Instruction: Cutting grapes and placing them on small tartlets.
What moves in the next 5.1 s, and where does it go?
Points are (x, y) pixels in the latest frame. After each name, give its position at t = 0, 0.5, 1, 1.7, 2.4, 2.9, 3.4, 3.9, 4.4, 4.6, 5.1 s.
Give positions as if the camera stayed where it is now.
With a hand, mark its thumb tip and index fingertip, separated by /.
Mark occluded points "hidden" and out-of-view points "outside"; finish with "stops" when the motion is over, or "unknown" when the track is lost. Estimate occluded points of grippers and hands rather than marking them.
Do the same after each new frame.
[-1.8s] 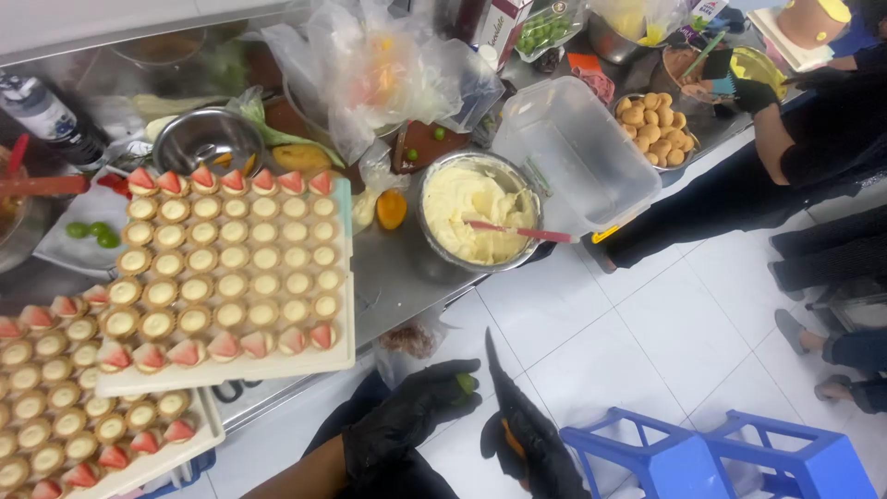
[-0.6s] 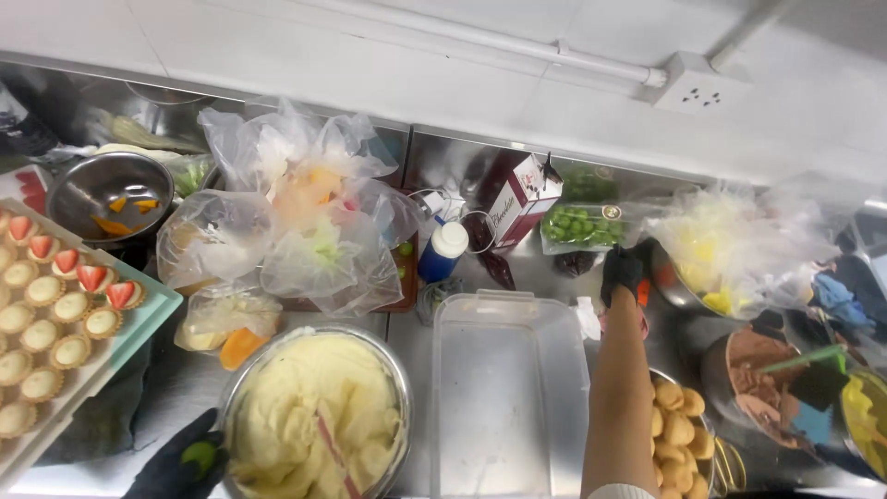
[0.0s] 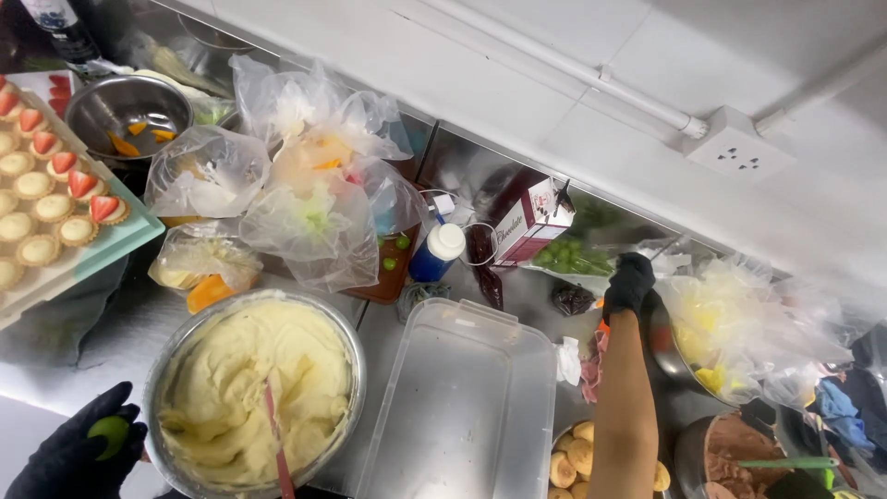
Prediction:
clear plastic bag of green grapes: (585, 258) (575, 296) (202, 415) outside outside outside outside outside outside outside outside
orange-handled knife: (669, 335) (705, 293) (305, 410) outside hidden hidden outside outside outside outside outside
green grape piece: (108, 435) (154, 492) outside hidden hidden hidden hidden hidden hidden hidden hidden
left hand: (95, 434)/(114, 398) (168, 440)/(197, 458) outside outside outside outside outside outside outside outside outside
right hand: (625, 260)/(625, 253) (682, 276)/(684, 283) (274, 403)/(306, 349) outside outside outside outside outside outside outside outside

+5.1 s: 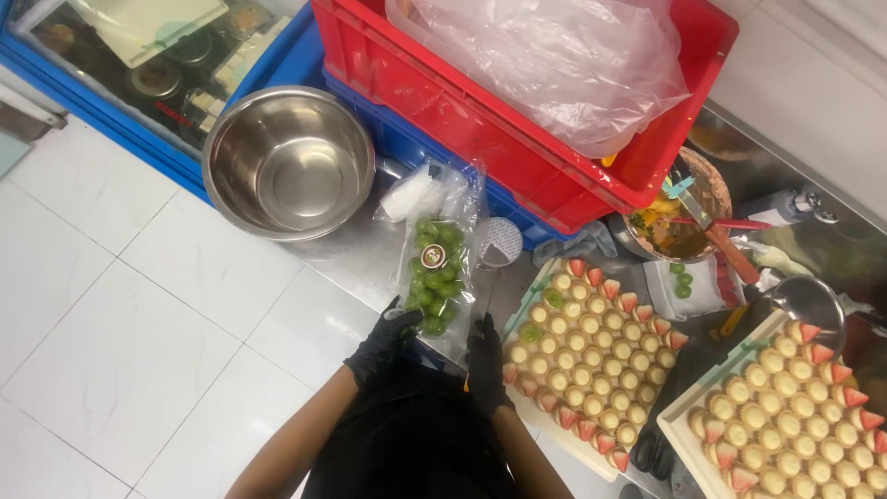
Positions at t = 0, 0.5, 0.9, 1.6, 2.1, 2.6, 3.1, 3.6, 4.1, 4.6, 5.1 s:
orange-handled knife: (470, 367) (493, 295) stops
green grape piece: hidden hidden (459, 311) (546, 376) (542, 377) (516, 349) (505, 348) (503, 349) (500, 347) (504, 343) (489, 326)
green grape piece: hidden hidden hidden (566, 379) (572, 381) (594, 311) (576, 311) stops
left hand: (416, 311)/(416, 295) (391, 305)/(388, 287) (452, 318)/(472, 289) (536, 378)/(545, 345) (535, 380)/(535, 352) (517, 351)/(510, 325) (508, 349)/(501, 325) (505, 347)/(500, 326) (501, 346)/(496, 325) (506, 342)/(501, 320) (484, 327)/(483, 304)
right hand: (473, 333)/(481, 314) (479, 328)/(499, 300) (458, 330)/(472, 295) (560, 387)/(556, 369) (560, 388)/(561, 373) (597, 327)/(595, 317) (577, 315)/(579, 309) (577, 313)/(579, 307) (575, 309)/(580, 305) (575, 316)/(580, 314) (518, 335)/(508, 327)

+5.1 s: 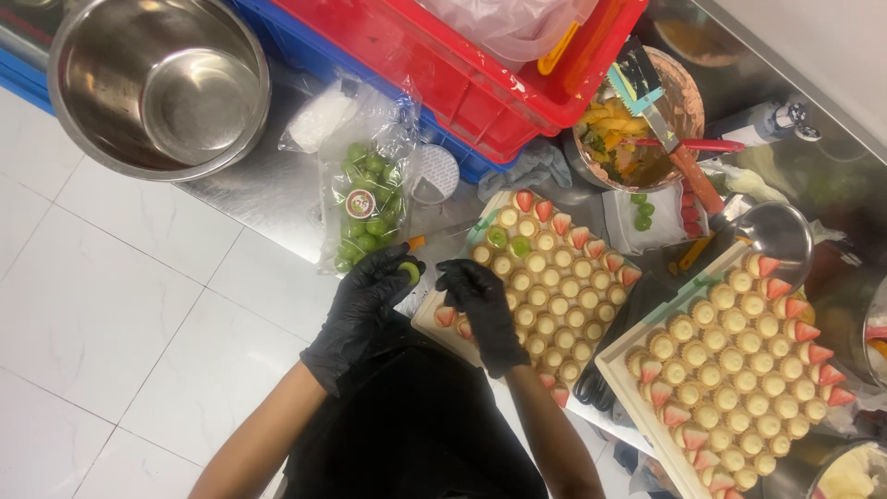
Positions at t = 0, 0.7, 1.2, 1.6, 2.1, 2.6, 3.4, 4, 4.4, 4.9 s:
orange-handled knife: (434, 237) (422, 276) (444, 348) (439, 340) (437, 353) (430, 349) (430, 346) (404, 368) (426, 372) (425, 378)
green grape piece: (409, 273) (392, 250) (443, 297) (438, 313) (422, 317) (423, 320) (427, 328) (421, 330) (423, 343) (417, 338)
left hand: (402, 275)/(403, 249) (388, 254)/(394, 236) (439, 297)/(448, 285) (431, 323)/(441, 308) (416, 319)/(424, 301) (419, 331)/(429, 320) (419, 339)/(432, 323) (414, 340)/(424, 327) stops
right hand: (451, 277)/(441, 268) (430, 257)/(443, 229) (459, 332)/(468, 285) (451, 331)/(461, 278) (451, 334)/(460, 304) (449, 350)/(457, 303) (444, 344)/(450, 291) (437, 366)/(425, 311) (442, 369)/(442, 314) (442, 358)/(439, 315)

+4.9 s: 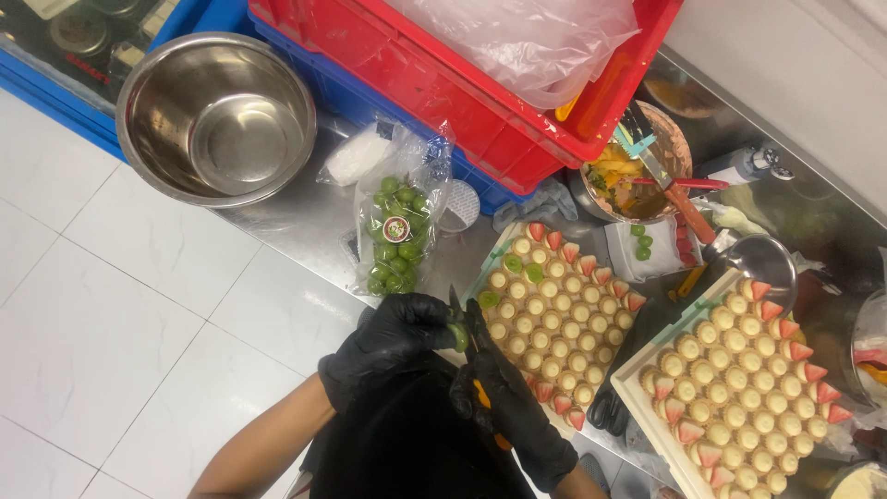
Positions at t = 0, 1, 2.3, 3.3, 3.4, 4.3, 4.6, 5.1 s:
orange-handled knife: (473, 366) (481, 311) (475, 352) (468, 361) (468, 361) (573, 317) (547, 313) (523, 292)
green grape piece: (457, 335) (426, 293) (449, 298) (452, 308) (461, 310) (550, 311) (529, 304) (517, 295)
left hand: (451, 339)/(461, 328) (424, 294)/(433, 282) (447, 304)/(455, 285) (450, 322)/(467, 296) (452, 318)/(467, 292) (532, 322)/(537, 313) (490, 276)/(494, 262) (413, 258)/(413, 234)
right hand: (480, 355)/(475, 317) (490, 293)/(467, 284) (481, 316)/(476, 303) (473, 347)/(475, 300) (472, 353)/(463, 318) (547, 322)/(541, 313) (525, 308)/(526, 302) (513, 301)/(520, 297)

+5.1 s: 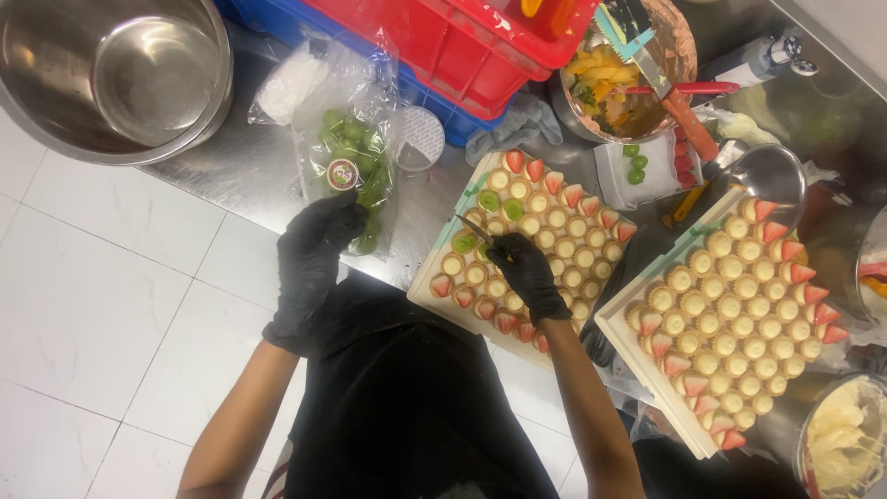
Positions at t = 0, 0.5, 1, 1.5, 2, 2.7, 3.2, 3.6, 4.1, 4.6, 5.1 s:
clear plastic bag of green grapes: (349, 164) (353, 168) (359, 177) (328, 171) (349, 307) (387, 375) (383, 383) (401, 384) (421, 367) (417, 350) (405, 350)
orange-handled knife: (495, 245) (500, 251) (416, 250) (393, 220) stops
handful of green grapes: hidden hidden hidden hidden hidden hidden hidden hidden (479, 343) (626, 257) (632, 164)
left hand: (355, 227)/(353, 199) (359, 203)/(303, 172) (372, 237)/(305, 188) (304, 217)/(315, 213) (247, 334)/(305, 272) (297, 374)/(350, 290) (334, 377)/(375, 321) (348, 388)/(372, 361) (349, 400)/(393, 314) (334, 379)/(381, 323) (314, 397)/(352, 335)
right hand: (487, 255)/(495, 250) (463, 266)/(465, 256) (410, 254)/(434, 223) (436, 200)/(427, 181) (461, 265)/(430, 250) (489, 254)/(454, 233) (482, 302)/(440, 287) (496, 328)/(466, 319) (542, 359)/(521, 341) (663, 224)/(623, 217) (666, 150)/(662, 152)

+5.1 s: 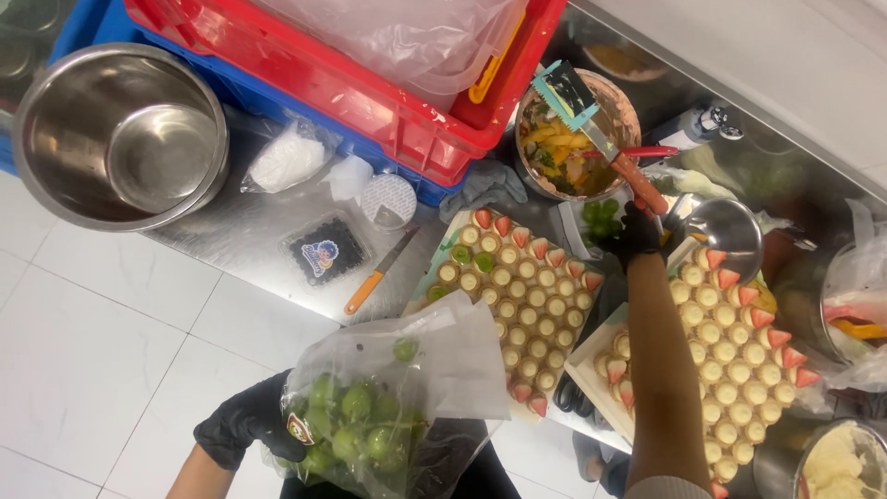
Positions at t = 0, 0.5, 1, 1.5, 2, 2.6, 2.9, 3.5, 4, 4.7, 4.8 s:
clear plastic bag of green grapes: (388, 402) (395, 411) (390, 447) (384, 451) (394, 444) (389, 419) (376, 375) (364, 330) (483, 365) outside outside
handful of green grapes: hidden hidden hidden (404, 439) (465, 429) (589, 318) (609, 240) (603, 204) (603, 217) stops
left hand: (297, 453)/(338, 388) (306, 446)/(356, 384) (304, 455)/(365, 373) (303, 480)/(369, 403) (307, 457)/(364, 388) (288, 454)/(351, 349) (296, 432)/(330, 368) (326, 391)/(343, 355) (435, 404)/(466, 344) (428, 356)/(440, 325) (385, 358)/(395, 328)
right hand: (632, 205)/(629, 207) (503, 456)/(476, 457) (412, 450)/(395, 439) (415, 452)/(393, 436) (420, 490)/(432, 460) (612, 287)/(590, 287) (631, 221)/(624, 226) (607, 218)/(619, 203) (485, 433)/(496, 370) outside outside

